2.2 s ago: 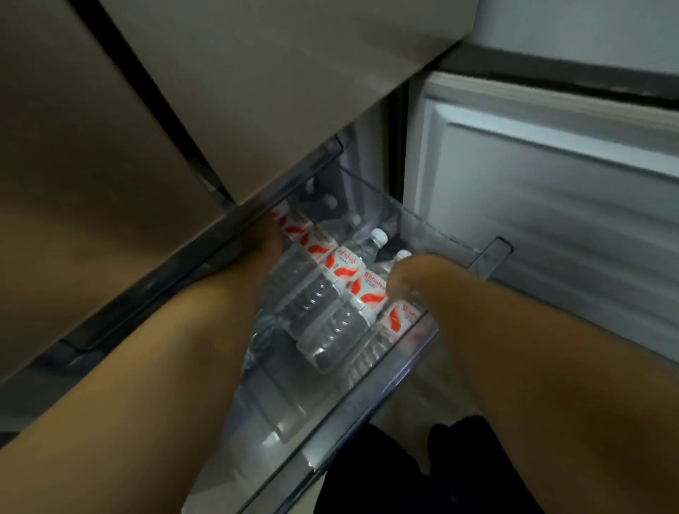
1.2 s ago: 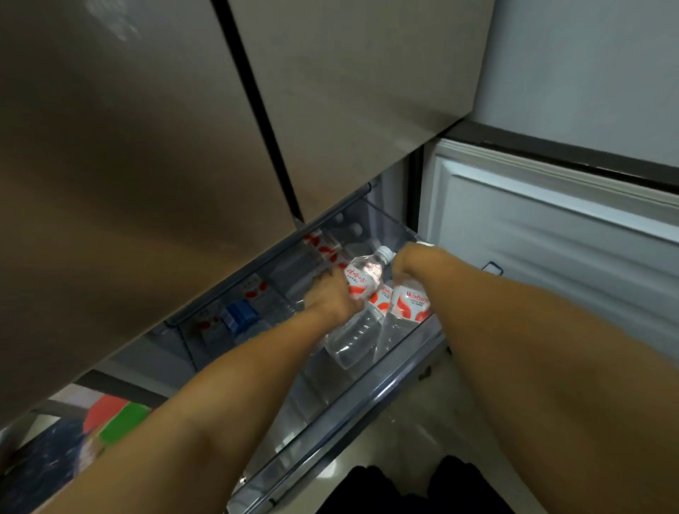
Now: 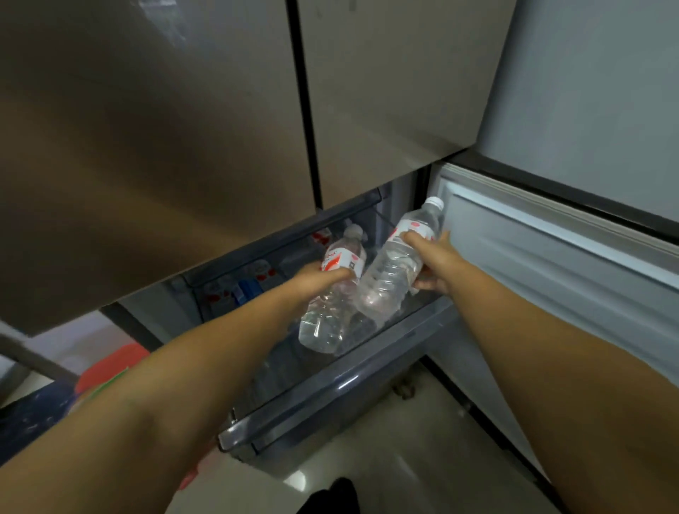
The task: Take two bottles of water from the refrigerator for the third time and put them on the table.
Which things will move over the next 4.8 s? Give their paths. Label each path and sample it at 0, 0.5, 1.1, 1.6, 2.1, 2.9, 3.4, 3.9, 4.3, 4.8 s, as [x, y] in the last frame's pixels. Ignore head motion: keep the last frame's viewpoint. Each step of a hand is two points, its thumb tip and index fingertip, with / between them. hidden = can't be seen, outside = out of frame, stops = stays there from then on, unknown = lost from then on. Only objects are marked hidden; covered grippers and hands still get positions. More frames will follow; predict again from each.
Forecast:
clear water bottle with red and white label: [333, 291] [335, 352] outside hidden hidden hidden hidden hidden hidden hidden
clear water bottle with red and white label: [399, 261] [402, 309] outside hidden hidden hidden hidden hidden hidden hidden
left hand: [353, 276]/[340, 275] [331, 305]/[342, 317] outside unknown
right hand: [395, 236]/[431, 232] [414, 252]/[382, 278] outside unknown

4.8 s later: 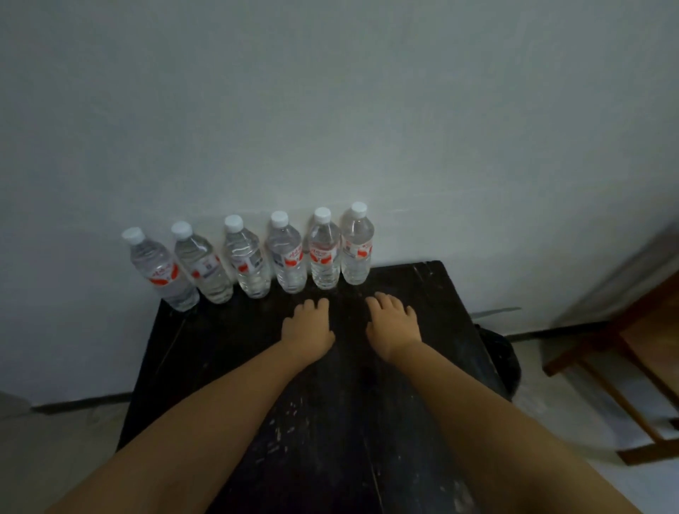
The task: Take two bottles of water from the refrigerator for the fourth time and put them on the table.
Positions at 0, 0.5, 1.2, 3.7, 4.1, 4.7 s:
left hand: [334, 333]/[325, 303] [391, 496]/[398, 442] unknown
right hand: [370, 323]/[367, 294] outside/[462, 495] unknown

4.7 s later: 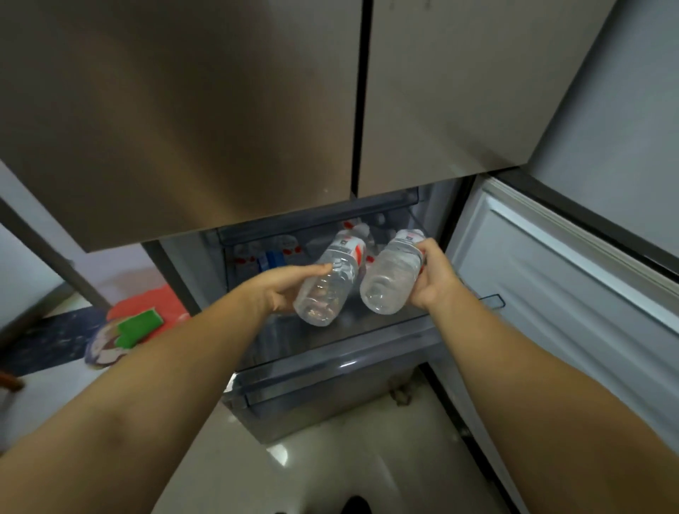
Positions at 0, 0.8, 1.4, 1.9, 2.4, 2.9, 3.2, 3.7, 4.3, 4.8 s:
clear water bottle with red and white label: [331, 280] [290, 364] outside outside hidden hidden hidden hidden hidden hidden
clear water bottle with red and white label: [394, 272] [390, 352] [348, 411] outside hidden hidden hidden hidden hidden hidden
left hand: [333, 273]/[338, 282] [287, 331]/[327, 346] [229, 507]/[258, 493] unknown
right hand: [405, 241]/[390, 252] [385, 299]/[368, 308] [326, 387]/[320, 390] outside unknown

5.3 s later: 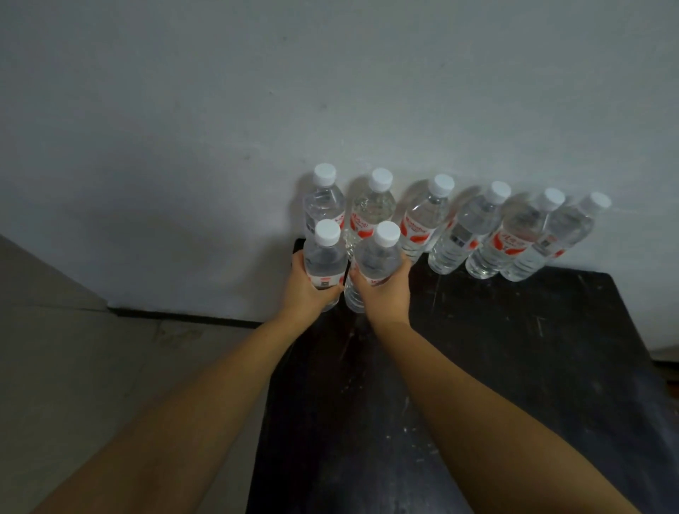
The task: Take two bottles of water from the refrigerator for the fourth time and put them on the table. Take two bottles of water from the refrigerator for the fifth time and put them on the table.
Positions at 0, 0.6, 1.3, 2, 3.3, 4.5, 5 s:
left hand: [346, 288]/[319, 257] [345, 340]/[338, 325] outside unknown
right hand: [352, 269]/[389, 248] [421, 359]/[432, 341] outside unknown

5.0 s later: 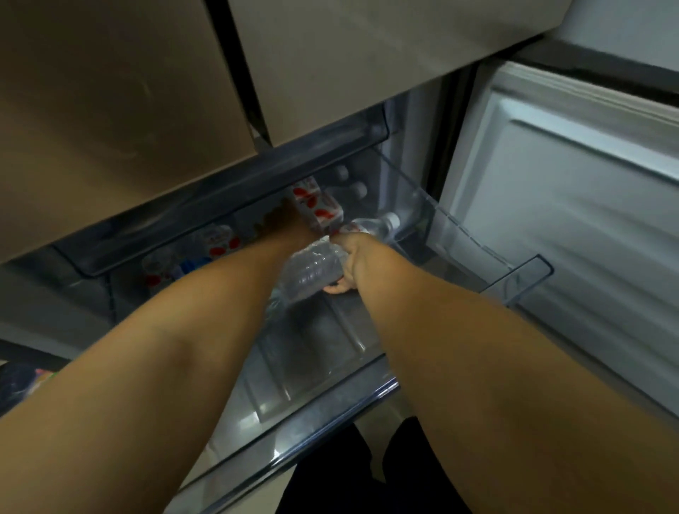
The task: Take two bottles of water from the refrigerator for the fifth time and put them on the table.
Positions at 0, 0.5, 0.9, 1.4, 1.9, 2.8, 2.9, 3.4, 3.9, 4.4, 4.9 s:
clear water bottle with red and white label: [308, 220] [313, 228] [332, 266] [297, 339] hidden hidden hidden hidden hidden hidden hidden
clear water bottle with red and white label: hidden [346, 258] [390, 250] [386, 288] outside hidden hidden hidden hidden hidden hidden
left hand: [324, 227]/[295, 217] [329, 234]/[307, 232] [346, 240]/[347, 257] [312, 300]/[315, 318] unknown

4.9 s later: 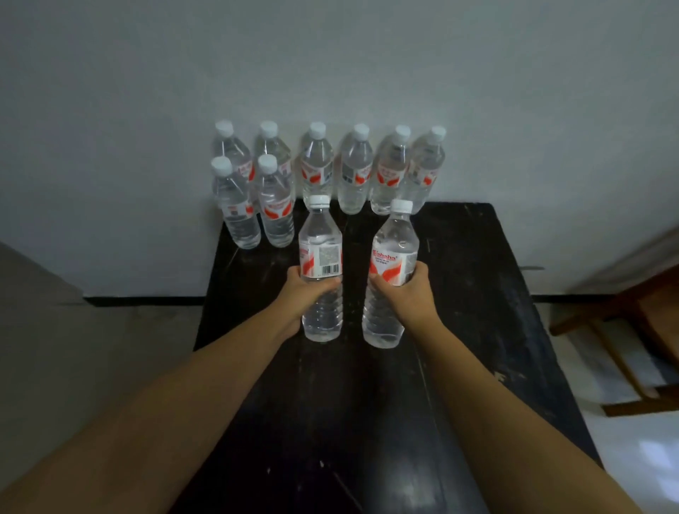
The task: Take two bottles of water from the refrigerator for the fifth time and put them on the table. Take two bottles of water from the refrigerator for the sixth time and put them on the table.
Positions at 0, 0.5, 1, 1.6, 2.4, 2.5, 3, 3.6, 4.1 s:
clear water bottle with red and white label: [320, 270] [322, 203] [319, 200] [320, 204] [320, 204] [320, 204] hidden hidden hidden
clear water bottle with red and white label: [390, 276] [370, 208] [362, 203] [362, 210] [362, 210] [362, 210] hidden hidden hidden
left hand: [341, 283]/[317, 270] [337, 222]/[315, 206] [333, 223]/[311, 200] [340, 259]/[323, 236] [443, 429]/[440, 412] [466, 477]/[465, 458] outside unknown
right hand: [370, 277]/[400, 262] [353, 216]/[382, 200] [345, 216]/[373, 196] [370, 259]/[387, 239] [505, 455]/[510, 441] outside/[540, 502] outside unknown

